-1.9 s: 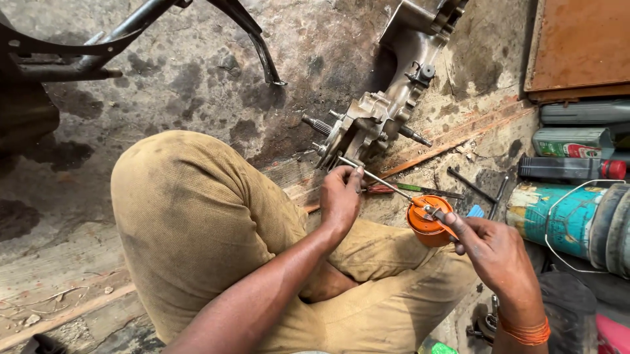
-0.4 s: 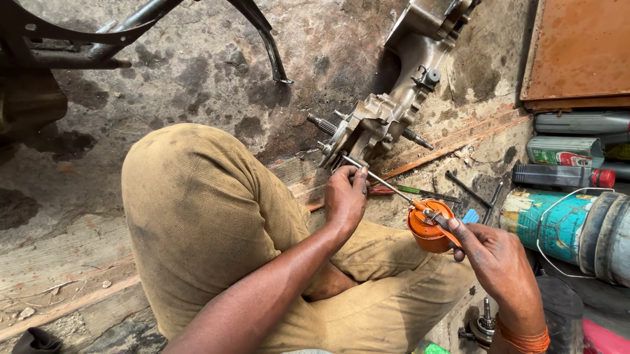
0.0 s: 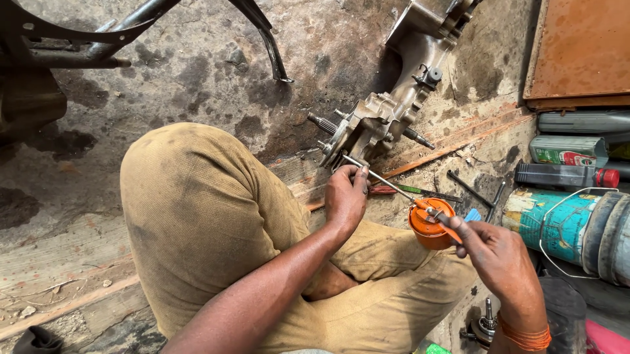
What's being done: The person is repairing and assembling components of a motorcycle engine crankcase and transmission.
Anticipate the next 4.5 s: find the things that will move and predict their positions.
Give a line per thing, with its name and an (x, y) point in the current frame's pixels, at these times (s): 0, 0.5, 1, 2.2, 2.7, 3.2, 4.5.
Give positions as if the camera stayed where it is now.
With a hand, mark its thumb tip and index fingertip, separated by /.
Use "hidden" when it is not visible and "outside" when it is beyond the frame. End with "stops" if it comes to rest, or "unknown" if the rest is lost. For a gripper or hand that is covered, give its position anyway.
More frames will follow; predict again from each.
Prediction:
orange oil can: (432, 223) (541, 247) (468, 322) (477, 309) stops
left hand: (364, 168)/(366, 178) (379, 193)/(371, 199) (368, 197)/(360, 196) (322, 144)/(317, 144) (330, 141)/(327, 135) (331, 142)/(327, 135) (331, 140)/(327, 128)
right hand: (457, 220)/(455, 232) (557, 276)/(557, 274) (475, 330)/(469, 330) (345, 182)/(341, 196) (341, 177)/(343, 181) (343, 178)/(337, 192) (342, 179)/(338, 190)

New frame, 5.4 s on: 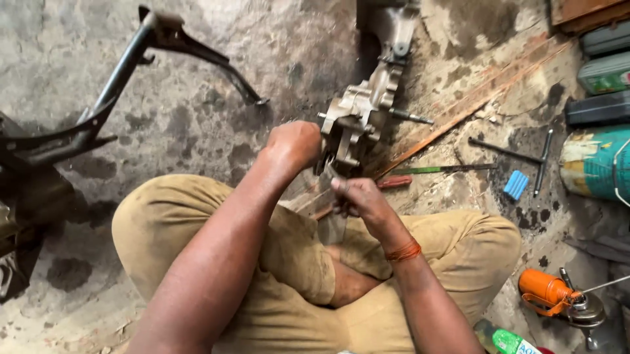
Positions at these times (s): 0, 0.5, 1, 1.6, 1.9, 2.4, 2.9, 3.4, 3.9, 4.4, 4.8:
left hand: (311, 150)/(307, 146) (310, 146)/(306, 147) (317, 143)/(304, 148) (313, 141)/(308, 143) (330, 133)/(315, 137) (342, 132)/(316, 133) (340, 135)/(313, 136) (334, 135)/(307, 134) (332, 136)/(307, 131) (329, 132)/(309, 126) (324, 136)/(307, 133)
right hand: (335, 187)/(337, 205) (327, 194)/(333, 200) (329, 191)/(339, 205) (333, 181)/(342, 204) (333, 186)/(341, 207) (333, 181)/(339, 201) (329, 189)/(339, 205) (324, 188)/(337, 194) (325, 179)/(332, 199) (327, 183)/(327, 206) (321, 189)/(321, 206)

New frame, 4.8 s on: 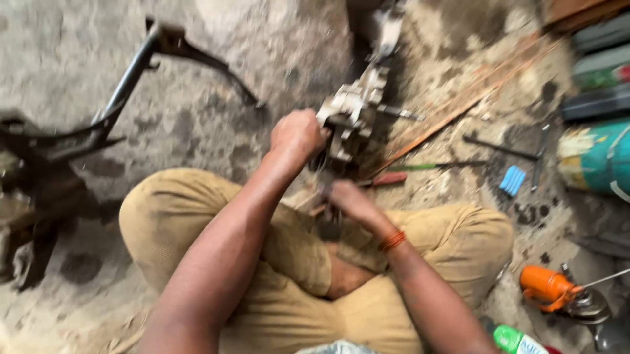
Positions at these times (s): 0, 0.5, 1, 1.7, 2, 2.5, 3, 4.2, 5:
crankshaft with connecting rod: (321, 160) (320, 160) (331, 149) (324, 161) stops
left hand: (326, 131)/(310, 130) (325, 119)/(307, 132) (326, 119)/(310, 129) (325, 117)/(308, 131) (325, 116)/(308, 132) (327, 117)/(312, 128) (277, 101)/(271, 112) (280, 104)/(276, 115) (269, 108)/(272, 123)
right hand: (324, 183)/(326, 200) (323, 192)/(338, 201) (336, 163)/(333, 193) (327, 181)/(336, 199) (328, 185)/(336, 188) (327, 181)/(328, 195) (353, 157)/(339, 183) (334, 192)/(349, 184) (329, 180)/(338, 195)

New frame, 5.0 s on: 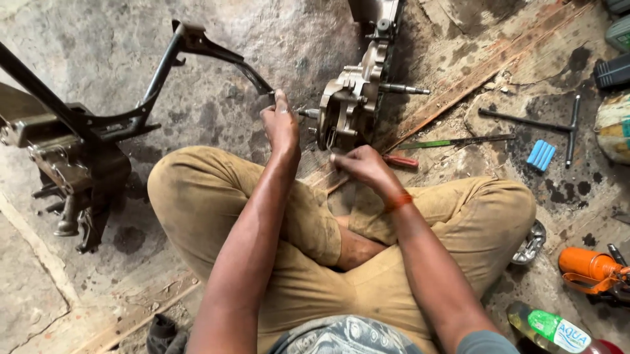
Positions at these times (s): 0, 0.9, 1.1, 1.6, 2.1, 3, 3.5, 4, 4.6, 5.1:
left hand: (277, 92)/(282, 108) (289, 90)/(281, 101) (289, 87)/(287, 100) (292, 84)/(288, 97) (293, 81)/(290, 94) (287, 78)/(296, 95) (288, 79)/(293, 96) (289, 83)/(292, 100) stops
right hand: (335, 156)/(345, 172) (338, 164)/(358, 169) (335, 159)/(355, 174) (335, 155)/(349, 172) (336, 149)/(345, 171) (335, 153)/(356, 170) (330, 165)/(346, 178) (331, 161)/(336, 169) (338, 161)/(355, 169) (332, 168)/(355, 170)

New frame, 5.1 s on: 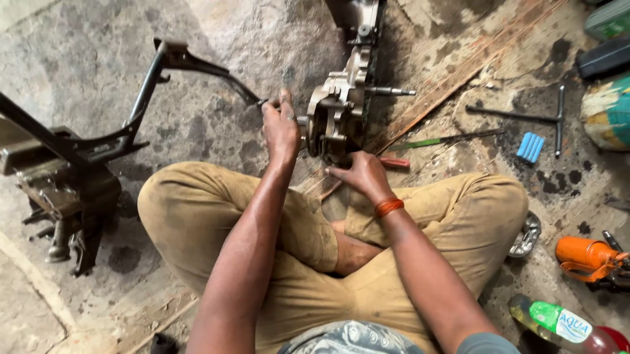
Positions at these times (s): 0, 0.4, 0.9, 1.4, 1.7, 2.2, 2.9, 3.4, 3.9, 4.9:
black T-handle socket wrench: (519, 116) (519, 116) (519, 116) (519, 116) (519, 116) (519, 116) (519, 116) (519, 116) (549, 116) (502, 102)
crankshaft with connecting rod: (321, 146) (322, 144) (323, 141) (326, 140) (328, 141) (316, 151) (301, 164) (315, 169) (331, 157) (295, 141)
left hand: (283, 89)/(283, 104) (287, 89)/(282, 101) (286, 87)/(280, 100) (281, 89)/(282, 103) (269, 100)/(282, 120) (271, 105)/(268, 111) (313, 179)/(315, 156) (326, 183)/(330, 191) (337, 175)/(343, 181) (302, 164)/(315, 160)
right hand: (329, 170)/(353, 171) (334, 167)/(350, 168) (345, 139)/(345, 163) (334, 157)/(355, 162) (335, 151)/(351, 174) (552, 184)/(557, 185) (612, 319)/(612, 328) (552, 171)/(560, 166) (547, 109)/(559, 110) unknown

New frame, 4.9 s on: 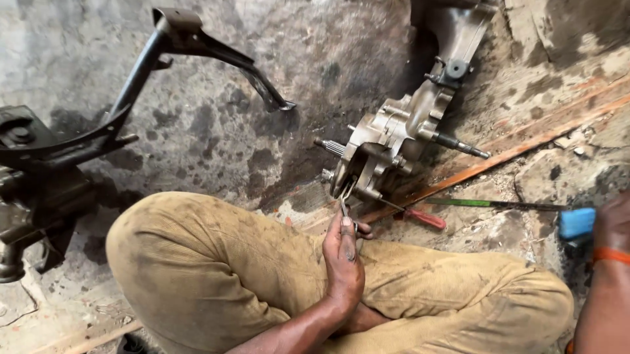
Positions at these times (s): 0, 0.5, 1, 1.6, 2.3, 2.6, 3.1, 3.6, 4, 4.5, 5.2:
black T-handle socket wrench: (565, 192) (545, 177) (607, 177) (324, 204) (291, 126) (305, 131) (294, 133) (287, 133) (323, 155) (343, 113) (475, 218)
crankshaft with connecting rod: (346, 189) (357, 200) (355, 200) (350, 214) (336, 193) (336, 193) (336, 193) (336, 193) (336, 193) (346, 200) (351, 183)
left hand: (348, 222)/(360, 214) (358, 224)/(360, 216) (366, 231)/(356, 221) (391, 242)/(372, 223) (423, 258)/(390, 224) (422, 255)/(392, 222) (419, 252)/(390, 219) (409, 247)/(374, 212) (403, 241)/(375, 216) (375, 199)/(365, 210) (355, 209)/(344, 208)

